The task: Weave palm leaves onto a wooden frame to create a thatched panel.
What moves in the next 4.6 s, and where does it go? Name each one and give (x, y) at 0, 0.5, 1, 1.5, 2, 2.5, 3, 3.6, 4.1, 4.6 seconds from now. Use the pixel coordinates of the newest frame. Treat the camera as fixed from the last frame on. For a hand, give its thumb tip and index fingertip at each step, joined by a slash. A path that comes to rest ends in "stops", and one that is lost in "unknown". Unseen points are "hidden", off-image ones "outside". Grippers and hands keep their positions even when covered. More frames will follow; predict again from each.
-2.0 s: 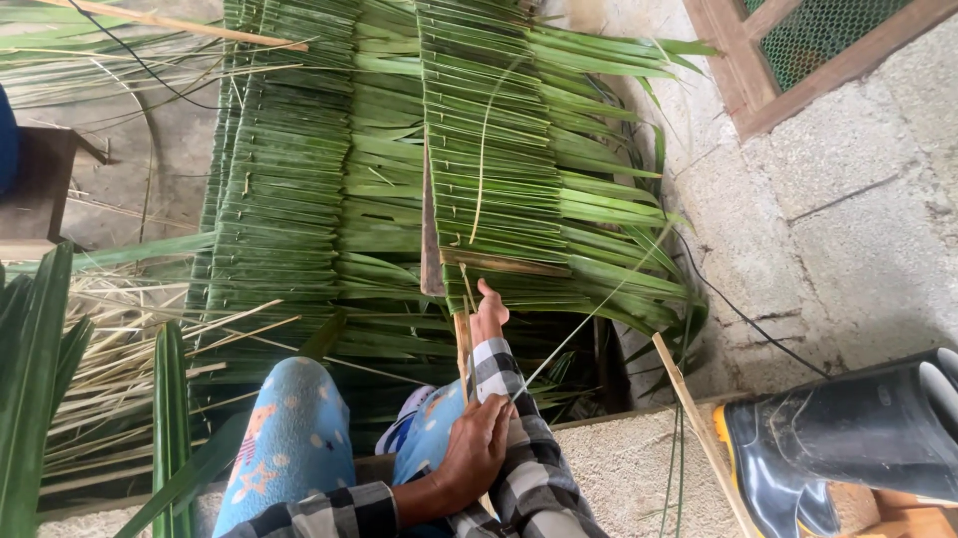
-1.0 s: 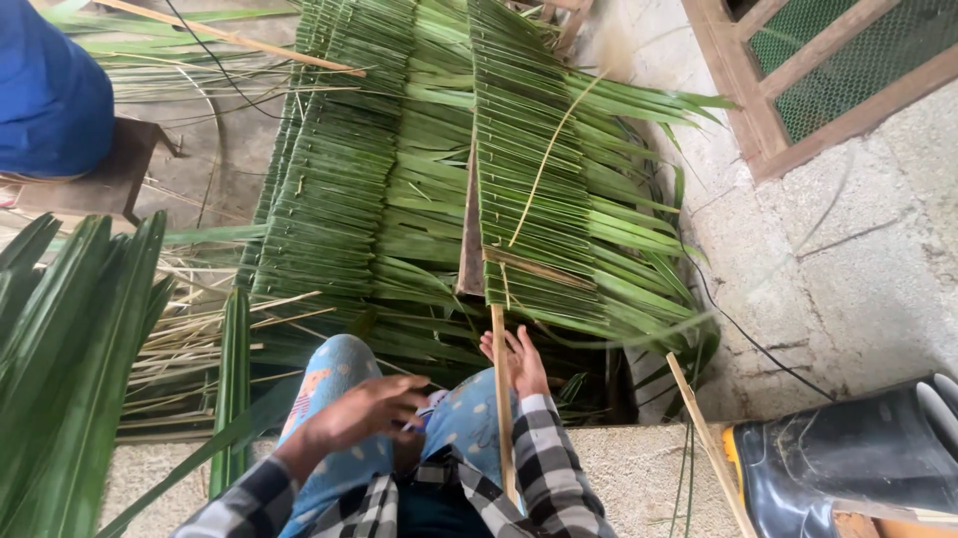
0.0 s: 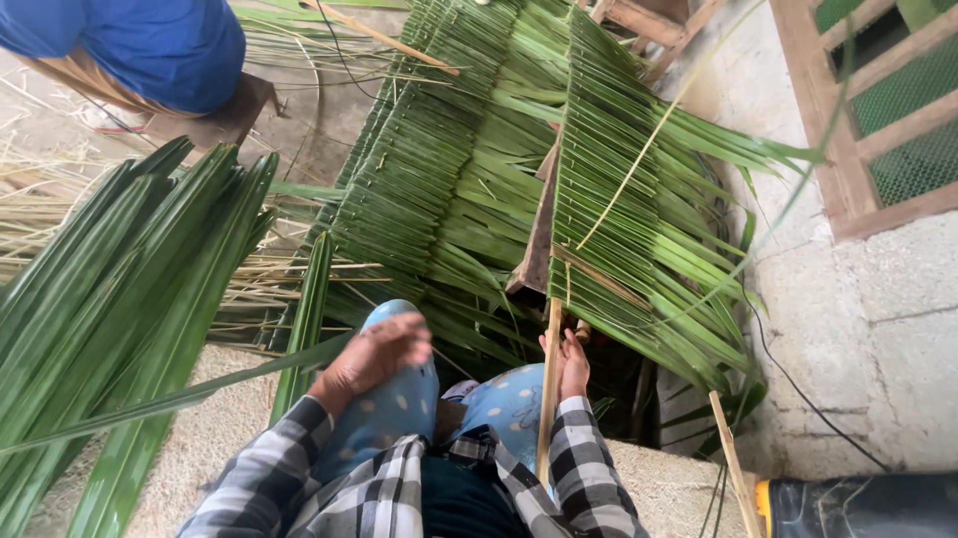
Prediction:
brownish-green palm leaf: (180, 398) (180, 398) (233, 393) (215, 386) (205, 424) (222, 394) stops
long green palm leaf: (169, 351) (169, 351) (169, 351) (169, 351) (169, 351) (169, 351) (205, 300) (194, 327) (182, 308) (262, 358)
left hand: (402, 322)/(419, 316) (360, 329)/(369, 326) (325, 333)/(328, 319) (170, 478)/(156, 458) outside/(93, 525) (200, 350)/(174, 348) (213, 340)/(162, 317) (201, 370)/(139, 333) (186, 356)/(121, 308) (266, 387)/(241, 329)

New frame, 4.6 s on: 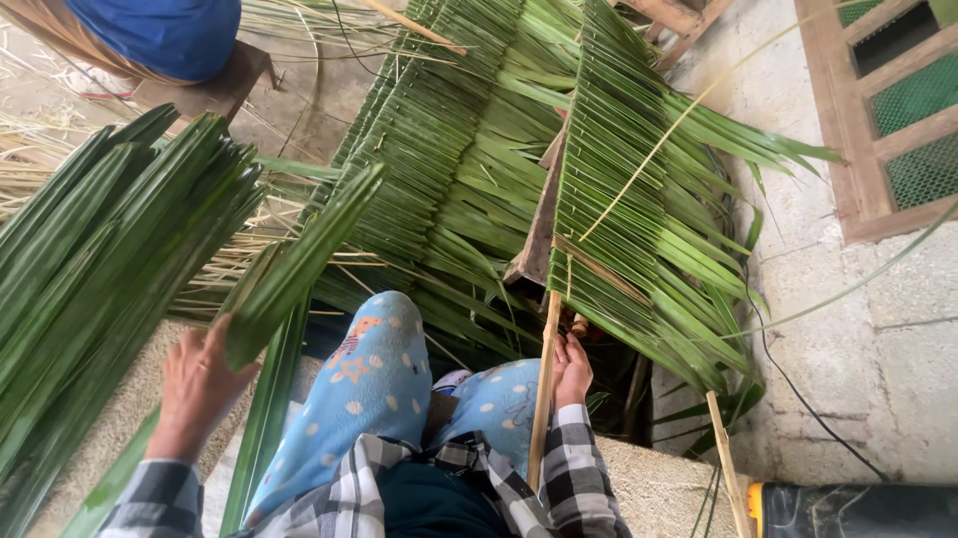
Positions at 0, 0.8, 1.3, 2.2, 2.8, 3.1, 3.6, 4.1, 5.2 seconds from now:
long green palm leaf: (239, 341) (316, 378) (327, 387) (314, 411) (309, 388) (302, 368) (312, 368) (313, 335) (374, 330)
long green palm leaf: hidden hidden hidden (128, 295) (184, 264) (212, 238) (237, 259) (275, 269) (284, 307)
left hand: (253, 369)/(228, 308) (324, 411)/(307, 340) (256, 348)/(240, 310) (150, 334)/(114, 325) (195, 286)/(174, 253) (227, 261)/(207, 222) (264, 269)/(269, 234) (268, 293)/(264, 242) (366, 320)/(363, 289)
right hand: (570, 343)/(570, 333) (449, 300)/(427, 292) (396, 322)/(387, 323) (401, 345)/(389, 344) (429, 325)/(414, 320) (461, 315)/(447, 305) (434, 329)/(419, 321) (462, 317)/(448, 305) (531, 328)/(519, 320)

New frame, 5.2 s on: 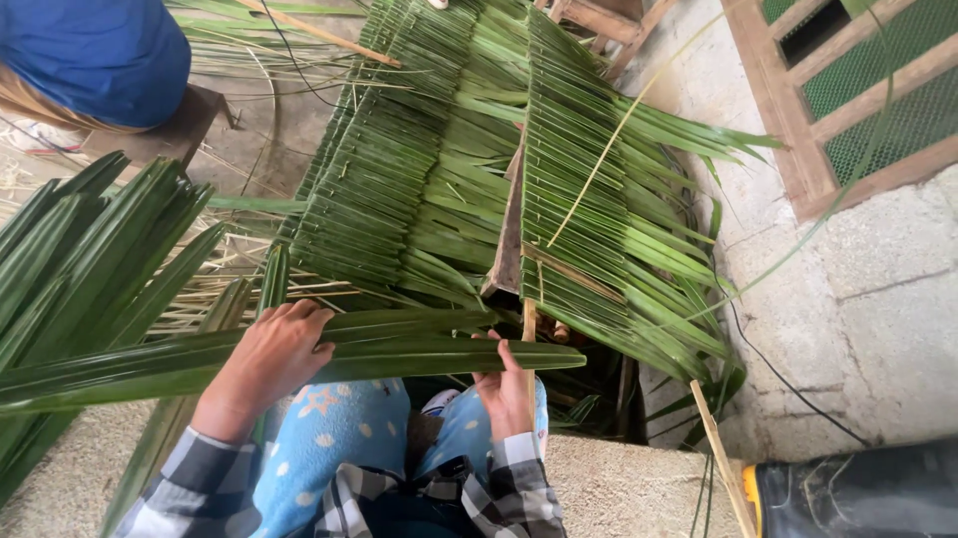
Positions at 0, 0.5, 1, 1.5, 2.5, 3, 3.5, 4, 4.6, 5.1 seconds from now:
long green palm leaf: (344, 360) (378, 332) (363, 307) (360, 317) (359, 309) (361, 318) (363, 318) stops
long green palm leaf: (247, 347) (299, 311) (351, 292) (355, 305) (354, 297) (362, 301) (365, 301) (367, 304) (376, 297) (374, 298)
left hand: (334, 350)/(328, 319) (379, 332)/(384, 309) (468, 333)/(482, 313) (456, 343)/(466, 320) (451, 328)/(456, 308) (430, 307)/(436, 298) (437, 312)/(440, 296) (441, 314)/(446, 296) (442, 312)/(464, 301) (449, 314)/(471, 304)
right hand: (506, 340)/(493, 333) (538, 336)/(524, 331) (531, 350)/(506, 332) (508, 333)/(492, 324) (483, 335)/(484, 323) (466, 345)/(478, 327) (473, 347)/(479, 333) (486, 338)/(486, 330) (478, 339)/(480, 330) (475, 342)/(478, 331)

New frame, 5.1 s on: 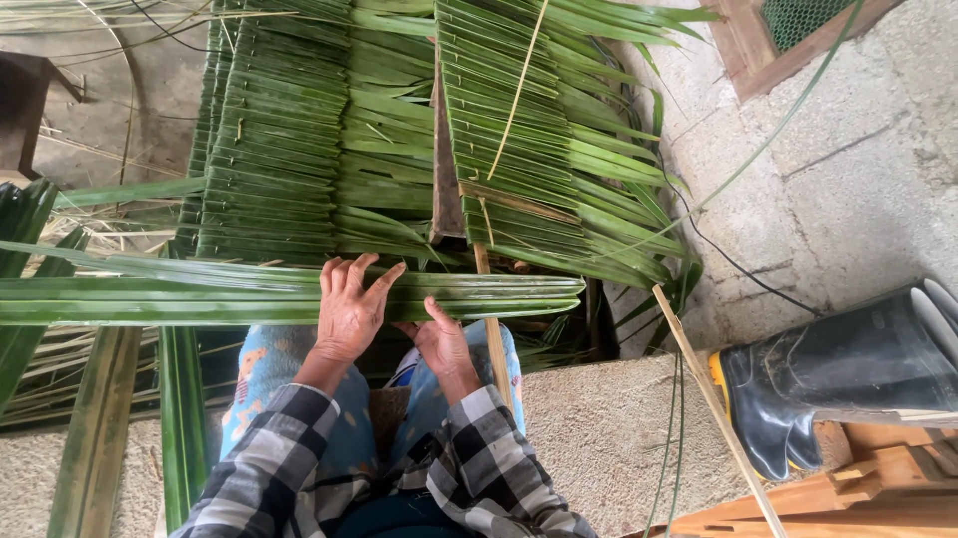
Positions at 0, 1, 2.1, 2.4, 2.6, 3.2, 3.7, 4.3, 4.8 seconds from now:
long green palm leaf: (292, 309) (292, 303) (289, 296) (288, 297) (292, 297) (301, 295) (310, 298) (307, 307) (301, 319)
long green palm leaf: (292, 281) (292, 280) (289, 278) (288, 279) (292, 277) (301, 277) (311, 281) (308, 290) (302, 302)
left hand: (383, 281)/(404, 265) (388, 280)/(396, 261) (365, 284)/(372, 258) (359, 280)/(365, 255) (364, 283)/(373, 258) (406, 311)/(421, 288) (395, 293)/(400, 265) (413, 289)/(416, 263) (404, 289)/(414, 272)
right hand: (423, 301)/(423, 289) (446, 292)/(443, 291) (448, 295)/(438, 286) (450, 295)/(442, 287) (453, 294)/(445, 289) (453, 290)/(442, 283) (443, 295)/(445, 280) (440, 292)/(437, 287) (438, 293)/(435, 297)

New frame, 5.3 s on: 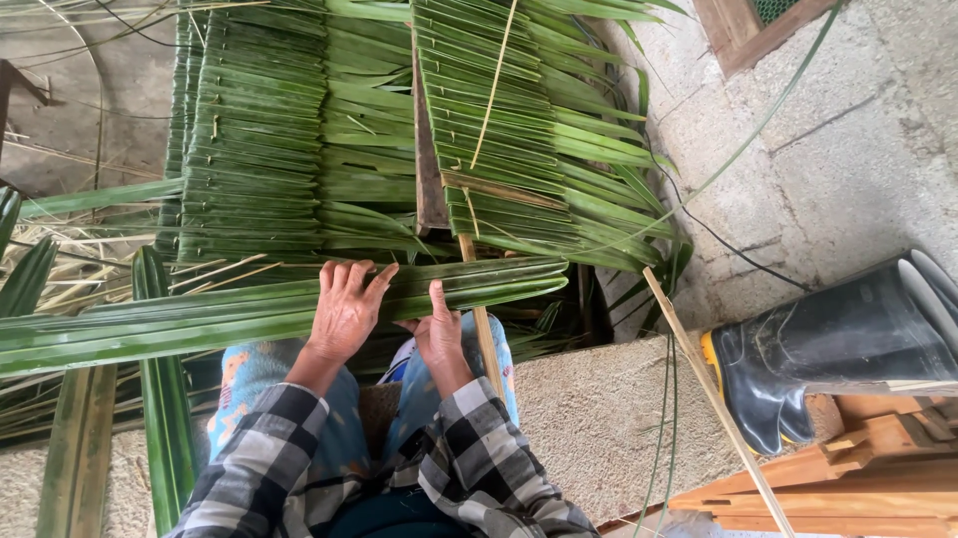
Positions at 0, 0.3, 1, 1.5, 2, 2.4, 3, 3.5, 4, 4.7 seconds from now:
long green palm leaf: (284, 318) (284, 317) (284, 319) (296, 279) (311, 253) (362, 260) (360, 284) (364, 291) (372, 296) (376, 291)
long green palm leaf: (284, 300) (284, 300) (284, 301) (296, 263) (310, 237) (361, 243) (359, 271) (364, 277) (373, 281) (376, 276)
left hand: (386, 283)/(395, 267) (386, 283)/(394, 266) (389, 285)/(394, 266) (386, 292)/(385, 264) (303, 275)/(262, 252) (315, 270)/(285, 250) (345, 280)/(337, 250) (389, 285)/(400, 259) (398, 293)/(404, 269) (372, 285)/(355, 249)
right hand: (433, 279)/(427, 288) (432, 283)/(429, 289) (429, 290)/(435, 289) (443, 289)/(444, 287) (450, 284)/(456, 281) (449, 291)/(458, 287) (433, 290)/(446, 286) (422, 287)/(433, 283) (427, 287)/(445, 282) (438, 288)/(456, 282)

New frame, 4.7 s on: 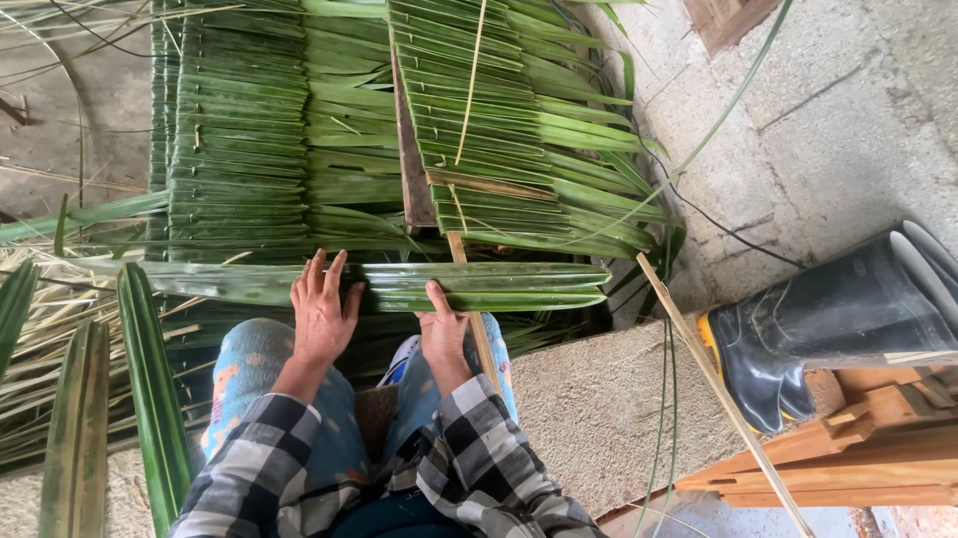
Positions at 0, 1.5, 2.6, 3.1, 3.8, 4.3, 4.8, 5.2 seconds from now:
long green palm leaf: (367, 293) (377, 287) (359, 273) stops
long green palm leaf: (367, 278) (377, 271) (360, 259) stops
left hand: (362, 287)/(342, 252) (388, 302)/(385, 262) (397, 310)/(390, 262) (396, 312)/(389, 265) (392, 313)/(389, 266) (392, 313)/(388, 266) (390, 298)/(382, 262) (386, 290)/(379, 256)
right hand: (430, 286)/(448, 279) (432, 283)/(455, 279) (473, 252)/(487, 260) (471, 249)/(484, 259) stops

